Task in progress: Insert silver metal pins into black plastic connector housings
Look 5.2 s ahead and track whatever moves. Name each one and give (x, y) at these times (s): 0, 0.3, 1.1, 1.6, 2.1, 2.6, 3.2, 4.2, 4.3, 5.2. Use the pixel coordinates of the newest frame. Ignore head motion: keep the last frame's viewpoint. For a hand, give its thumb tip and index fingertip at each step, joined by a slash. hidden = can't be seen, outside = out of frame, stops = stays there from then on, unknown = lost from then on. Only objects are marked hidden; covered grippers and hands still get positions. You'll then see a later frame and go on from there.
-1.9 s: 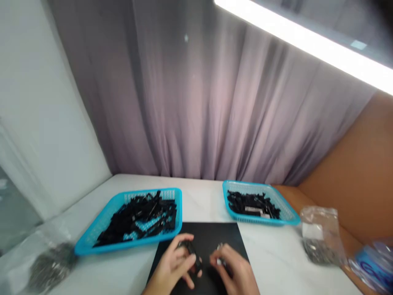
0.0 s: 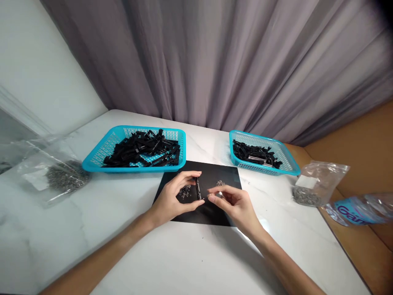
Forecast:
black plastic connector housing: (198, 189) (199, 190) (201, 193) (200, 191) (200, 195) (202, 198) (201, 191) (202, 198) (203, 201) (198, 187)
left hand: (203, 201)/(201, 176) (202, 203)/(203, 174) (202, 207)/(205, 179) (200, 204)/(203, 176) (200, 206)/(205, 181) (198, 207)/(205, 184) (203, 204)/(204, 178) (201, 207)/(208, 184) (200, 208)/(209, 186) (200, 198)/(201, 174)
right hand: (210, 196)/(208, 193) (211, 196)/(207, 201) (204, 199)/(205, 204) (204, 200)/(203, 203) (207, 209)/(202, 212) (203, 208)/(206, 210) (220, 203)/(209, 198) (214, 212)/(206, 214) (211, 213)/(204, 218) (235, 184)/(232, 186)

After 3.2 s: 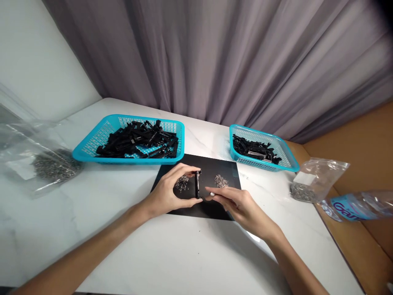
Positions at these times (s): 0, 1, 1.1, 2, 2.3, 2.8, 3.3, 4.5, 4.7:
black plastic connector housing: (197, 184) (198, 192) (199, 195) (194, 180) (195, 181) (196, 185) (197, 187) (198, 187) (199, 189)
left hand: (199, 197)/(201, 171) (196, 201)/(204, 178) (196, 202)/(206, 180) (196, 191)/(197, 167) (197, 192)/(198, 167) (198, 197)/(200, 172) stops
right hand: (217, 197)/(205, 192) (210, 206)/(202, 208) (207, 207)/(200, 212) (232, 178)/(229, 181) (231, 179)/(229, 182) (228, 184)/(220, 185) (234, 195)/(229, 192) (219, 191)/(213, 192) (219, 189)/(217, 192)

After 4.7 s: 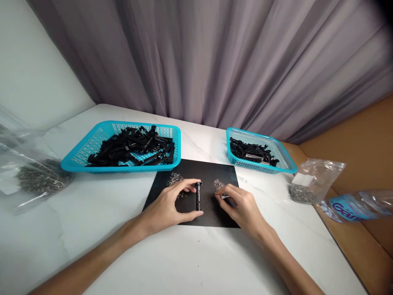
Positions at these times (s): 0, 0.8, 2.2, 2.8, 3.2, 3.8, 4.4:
black plastic connector housing: (198, 197) (201, 200) (204, 202) (204, 203) stops
left hand: (199, 211)/(200, 181) (201, 215)/(204, 185) (204, 216)/(207, 185) (202, 215)/(207, 186) (203, 213)/(210, 187) (202, 213)/(211, 188) (205, 219)/(209, 186)
right hand: (219, 195)/(217, 198) (219, 189)/(214, 183) (216, 193)/(207, 190) (214, 193)/(208, 195) (214, 194)/(210, 198) (224, 199)/(212, 200) (218, 202)/(207, 192)

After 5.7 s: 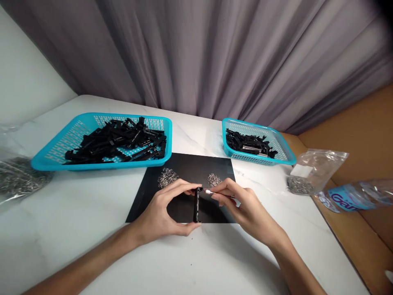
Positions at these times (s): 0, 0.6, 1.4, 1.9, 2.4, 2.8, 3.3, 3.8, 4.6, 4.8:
black plastic connector housing: hidden hidden hidden hidden hidden hidden (152, 134) (181, 184) (184, 190) (188, 189)
left hand: (196, 219)/(202, 187) (195, 220)/(203, 188) (192, 216)/(200, 188) (143, 162)/(144, 167) (151, 138)/(144, 137) (151, 144)/(150, 136) (151, 137)/(148, 138) (174, 182)/(182, 181) (185, 188)/(187, 178) (185, 188)/(193, 186)
right hand: (217, 195)/(212, 196) (213, 194)/(207, 196) (205, 194)/(204, 196) (251, 146)/(251, 148) (213, 179)/(212, 180) (189, 200)/(180, 195) (181, 198)/(176, 201) (186, 199)/(179, 202) (197, 192)/(197, 191) (199, 191)/(196, 187)

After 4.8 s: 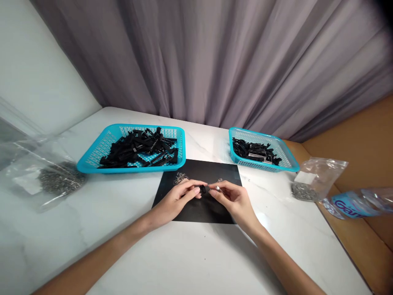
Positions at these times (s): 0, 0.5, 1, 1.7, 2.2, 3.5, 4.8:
black plastic connector housing: (201, 190) (203, 203) (203, 194) (204, 193) (201, 193) stops
left hand: (200, 189)/(206, 187) (202, 188)/(207, 186) (202, 192)/(208, 182) (207, 206)/(210, 180) (203, 203)/(208, 179) (198, 199)/(205, 176) (202, 204)/(203, 181)
right hand: (212, 191)/(209, 188) (212, 191)/(210, 190) (210, 191)/(210, 191) (211, 195)/(211, 198) (205, 201)/(204, 204) (203, 203)/(201, 204) (217, 196)/(211, 192)

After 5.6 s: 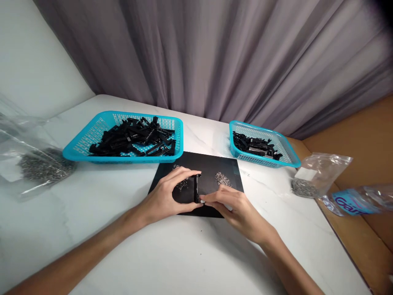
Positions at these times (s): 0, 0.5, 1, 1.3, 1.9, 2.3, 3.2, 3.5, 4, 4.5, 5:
black plastic connector housing: (196, 188) (196, 191) (198, 188) (197, 187) (196, 170) (192, 171) (196, 178) (196, 178) (197, 178) stops
left hand: (199, 201)/(202, 174) (196, 200)/(201, 176) (200, 202)/(203, 174) (200, 201)/(202, 173) (199, 192)/(192, 187) (196, 194)/(189, 190) (200, 196)/(192, 194) (200, 196)/(193, 195) (200, 197)/(193, 195) stops
right hand: (211, 203)/(199, 202) (210, 205)/(194, 205) (214, 205)/(205, 202) (223, 192)/(215, 187) (226, 177)/(222, 175) (224, 174)/(223, 177) (229, 175)/(224, 171) (232, 171)/(224, 169) (231, 170)/(229, 170) (232, 171)/(223, 168) (234, 171)/(229, 171)

